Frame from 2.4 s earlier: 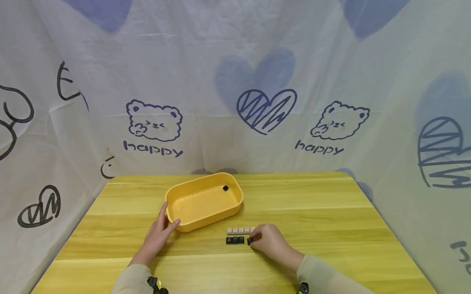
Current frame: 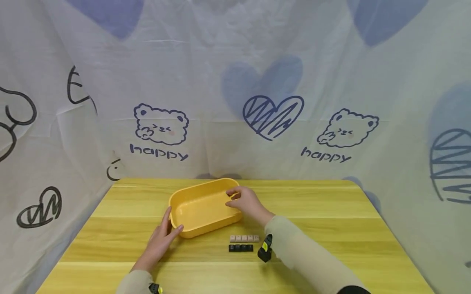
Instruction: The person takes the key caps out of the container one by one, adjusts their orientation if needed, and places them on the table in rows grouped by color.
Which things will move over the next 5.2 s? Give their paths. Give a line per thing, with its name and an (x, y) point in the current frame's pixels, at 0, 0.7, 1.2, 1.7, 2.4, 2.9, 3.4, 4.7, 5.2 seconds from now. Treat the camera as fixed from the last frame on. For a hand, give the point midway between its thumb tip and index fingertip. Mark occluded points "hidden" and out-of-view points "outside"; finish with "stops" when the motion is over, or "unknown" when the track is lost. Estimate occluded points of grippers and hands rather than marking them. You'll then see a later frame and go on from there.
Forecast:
black key cap: (229, 193) (229, 193) (223, 197) (219, 206) (216, 201) (226, 200) (240, 208) (260, 240) (259, 245)
right hand: (224, 196) (218, 192) (215, 198) (215, 205) (212, 200) (222, 197) (236, 206) (258, 236) (257, 241)

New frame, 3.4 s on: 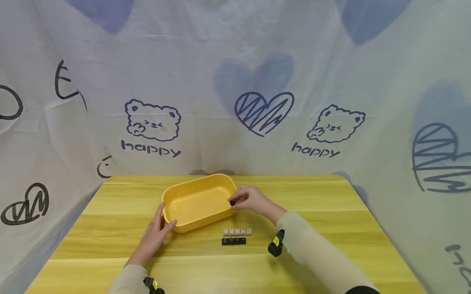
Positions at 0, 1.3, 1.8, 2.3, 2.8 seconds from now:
black key cap: (233, 203) (252, 234) (252, 238) stops
right hand: (229, 201) (251, 230) (250, 235) stops

